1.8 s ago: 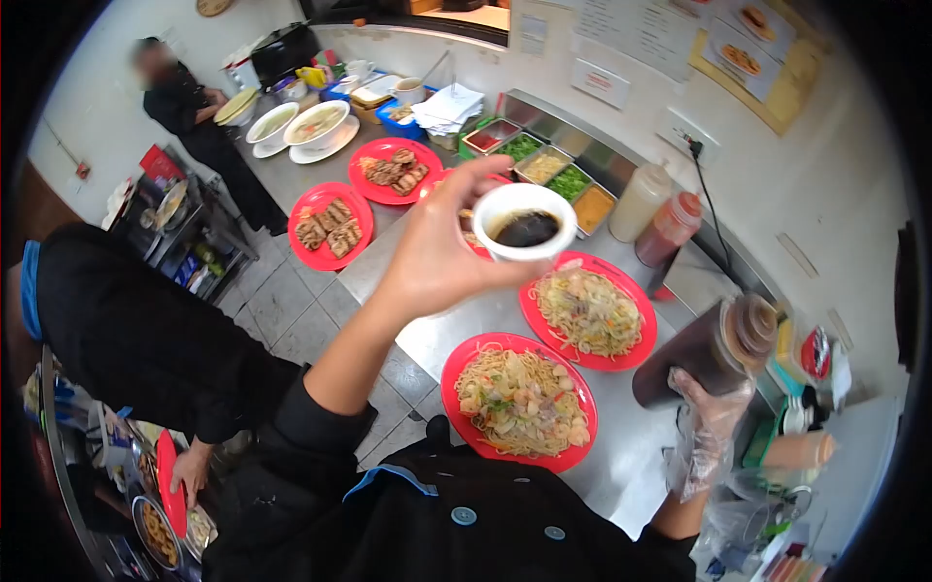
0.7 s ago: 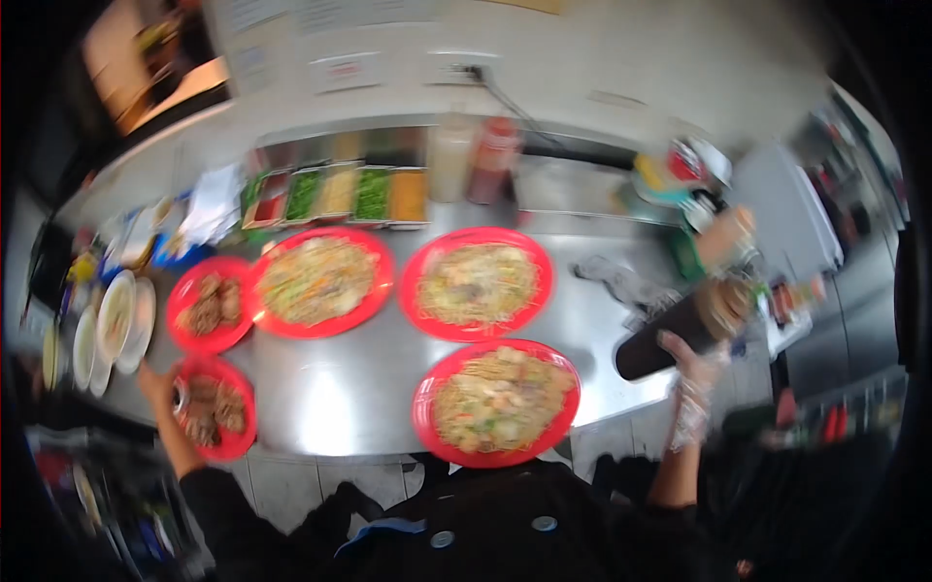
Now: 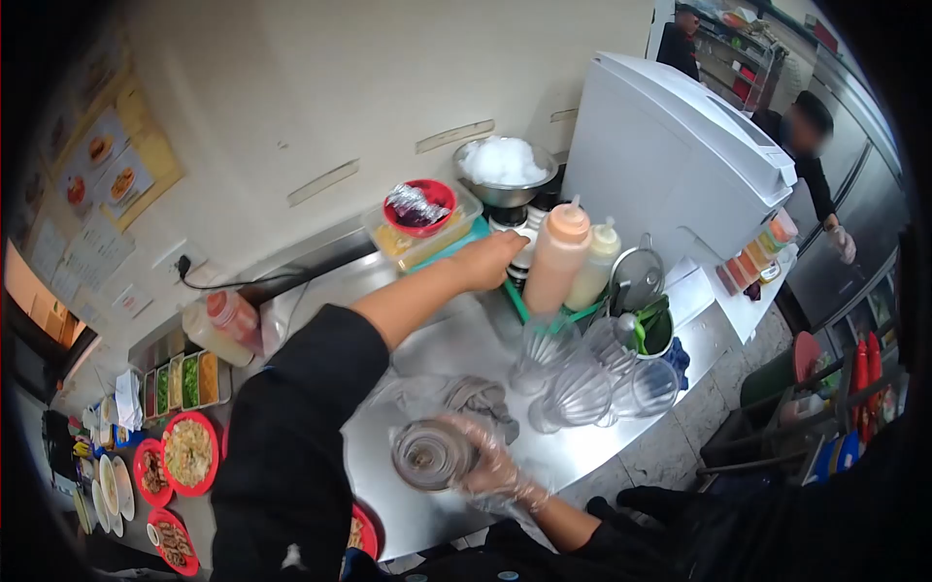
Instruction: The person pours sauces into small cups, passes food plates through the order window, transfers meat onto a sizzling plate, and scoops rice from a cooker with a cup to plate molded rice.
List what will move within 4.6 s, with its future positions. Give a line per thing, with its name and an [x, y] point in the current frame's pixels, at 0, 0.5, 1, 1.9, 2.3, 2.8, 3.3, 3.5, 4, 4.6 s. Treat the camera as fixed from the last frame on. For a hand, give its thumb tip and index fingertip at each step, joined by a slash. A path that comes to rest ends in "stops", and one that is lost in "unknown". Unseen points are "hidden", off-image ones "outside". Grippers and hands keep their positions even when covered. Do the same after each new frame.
small white sauce cup: hidden hidden [464, 257] outside outside outside outside outside [308, 571] [305, 564]
large squeeze bottle of dark sauce: [435, 454] [449, 469] [444, 457] [303, 543] [256, 573] [246, 577] [263, 562] [292, 543] [355, 519] [363, 510]
left hand: [504, 271]/[527, 244] [526, 268]/[529, 245] [471, 286]/[468, 227] outside outside unknown
right hand: [439, 484]/[439, 422] [465, 485]/[454, 423] [450, 494]/[440, 429] [315, 571]/outside outside outside outside [307, 575]/outside [369, 550]/[280, 564] [376, 539]/[286, 551]

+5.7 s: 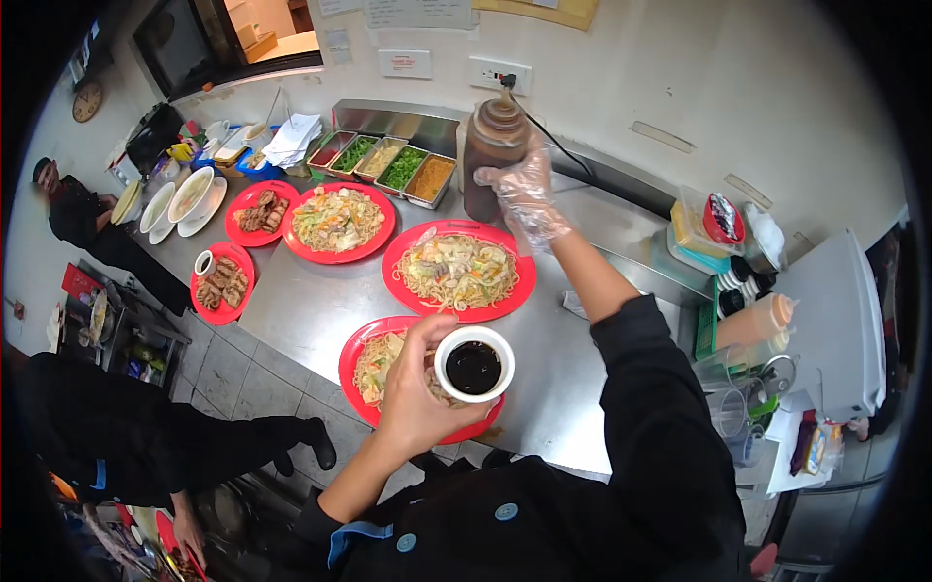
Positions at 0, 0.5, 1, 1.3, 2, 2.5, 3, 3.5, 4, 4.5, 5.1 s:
small white sauce cup: [475, 364] [459, 352] [547, 335] [549, 341] [549, 343] [549, 343] [549, 343] [553, 349] [554, 350] [545, 349] [299, 394]
large squeeze bottle of dark sauce: [494, 163] [475, 168] stops
gray cleaning cloth: [575, 304] [610, 369] [626, 401] [595, 418] [602, 424] [631, 421] [631, 421] [612, 411] [598, 413] [594, 395] [589, 339]
left hand: [494, 397]/[452, 322] [468, 380]/[458, 305] [547, 360]/[546, 315] [547, 366]/[544, 320] [435, 447]/[429, 442] [549, 319]/[549, 317] [539, 332]/[533, 340] [530, 370]/[570, 336] [537, 369]/[561, 336] [530, 378]/[558, 326] [295, 429]/[294, 372]
right hand: [477, 174]/[507, 120] [480, 177]/[494, 146] [564, 428]/[559, 404] [497, 462]/[485, 445] [527, 433]/[527, 416] [590, 355]/[594, 345] [565, 367]/[567, 359] [602, 357]/[598, 349] [564, 385]/[557, 371] [590, 407]/[585, 381] [607, 358]/[599, 326]

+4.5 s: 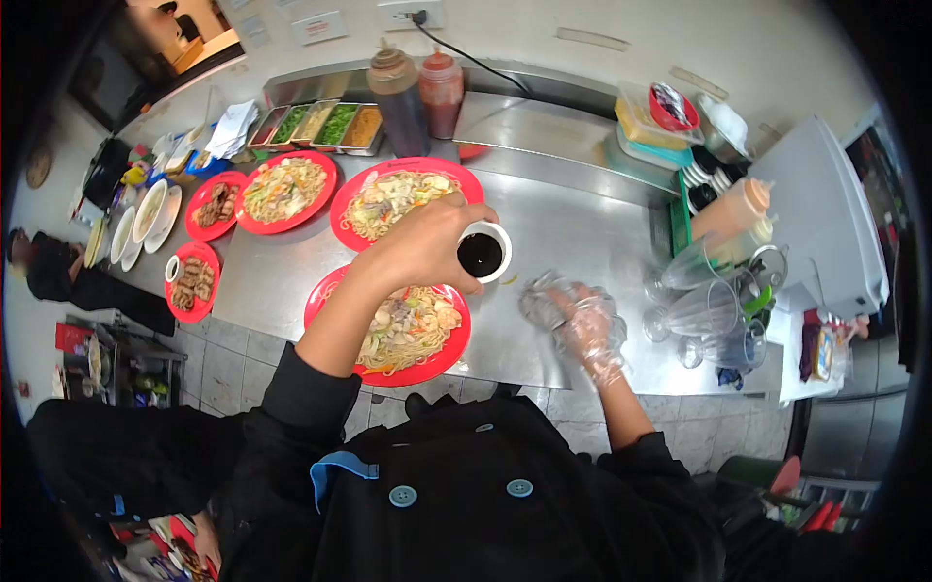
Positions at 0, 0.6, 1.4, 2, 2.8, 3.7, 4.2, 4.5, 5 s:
small white sauce cup: [484, 252] [247, 347] [159, 238] [201, 193] stops
gray cleaning cloth: [565, 306] [551, 249] [568, 249] stops
left hand: [471, 284]/[491, 225] [248, 383]/[237, 324] [160, 254]/[156, 227] [197, 208]/[200, 181] [172, 344]/[179, 344] [164, 336]/[167, 337] [124, 265]/[124, 257] [119, 287]/[118, 281] [119, 290]/[118, 283]
right hand: [565, 320]/[553, 293] [574, 265]/[558, 234] [318, 208]/[334, 177] [242, 167]/[236, 148] [355, 123]/[358, 115] [386, 132]/[388, 128] [217, 154]/[219, 152] [201, 175]/[205, 180] [211, 192]/[216, 198]

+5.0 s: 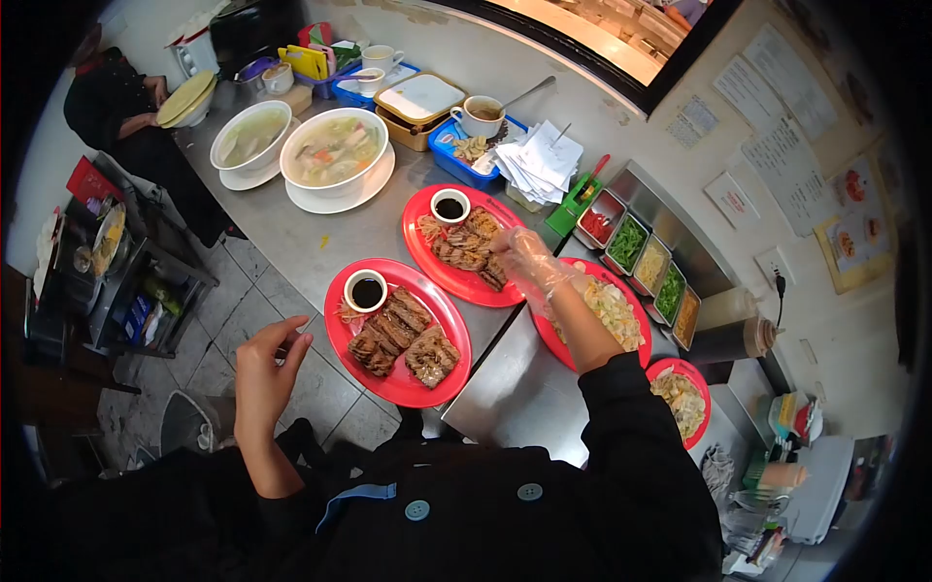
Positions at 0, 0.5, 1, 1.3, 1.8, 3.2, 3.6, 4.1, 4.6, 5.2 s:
left hand: [307, 339]/[303, 320] [332, 328]/[330, 310] [347, 336]/[343, 316] [318, 403]/[309, 395] [354, 465]/[353, 460] [356, 417]/[358, 414] [342, 431]/[348, 429] [333, 437]/[332, 433] [329, 421]/[333, 417] [308, 422]/[309, 419]
right hand: [503, 240]/[500, 248] [671, 266]/[671, 261] [681, 326]/[682, 321] [676, 296]/[674, 288] [396, 315]/[400, 319] [442, 334]/[443, 332] [677, 257]/[677, 257] [669, 293]/[671, 286] [538, 233]/[538, 229] [502, 254]/[503, 244]

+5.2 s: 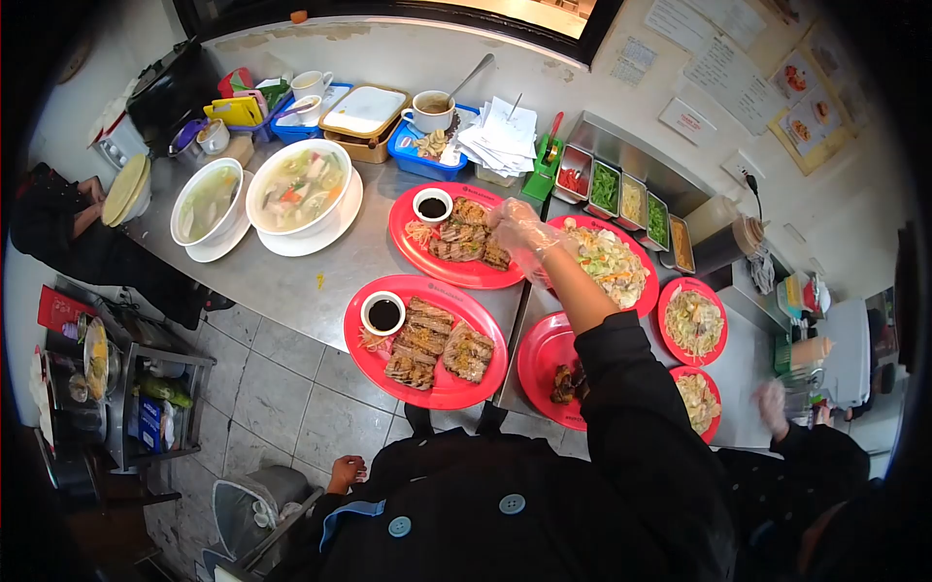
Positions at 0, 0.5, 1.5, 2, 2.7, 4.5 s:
left hand: [363, 461]/[362, 457] [369, 450]/[369, 445] [373, 452]/[374, 452] [391, 454]/[390, 449] [350, 446]/[349, 442] [507, 338]/[503, 338]
right hand: [498, 234]/[495, 225] [471, 281]/[464, 275] [676, 220]/[674, 213] [663, 219]/[663, 214] [477, 355]/[476, 346] [720, 260]/[718, 268]

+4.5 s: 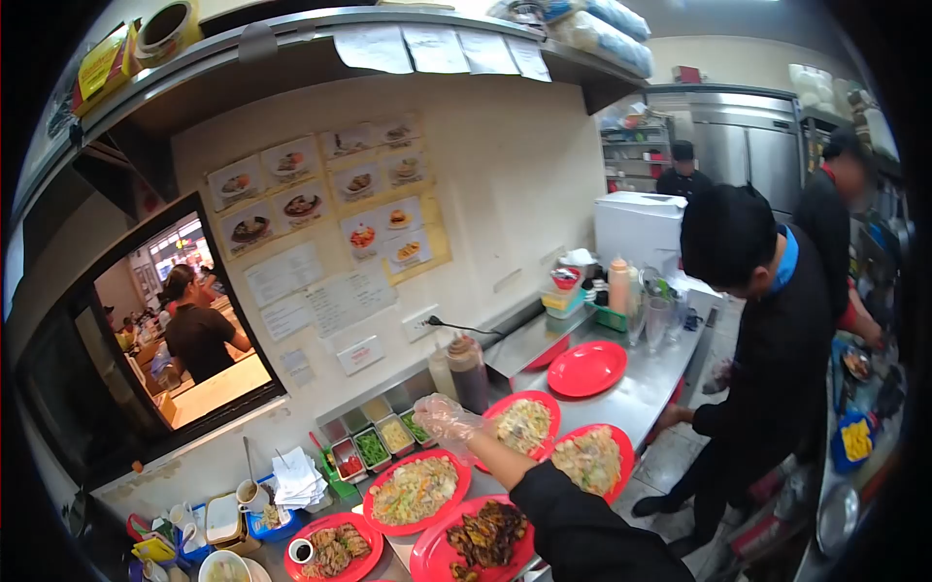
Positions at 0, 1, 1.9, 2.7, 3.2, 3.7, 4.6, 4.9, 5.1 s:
left hand: [407, 581]/outside [505, 578]/[504, 580] outside outside outside outside outside stops
right hand: [424, 422]/[433, 423] [623, 557]/[628, 555] [634, 555]/[635, 553] [590, 581]/[591, 578] [515, 522]/[517, 514] [414, 410]/[413, 409] [390, 432]/[391, 428] [389, 415]/[390, 411] [378, 408]/[380, 407]

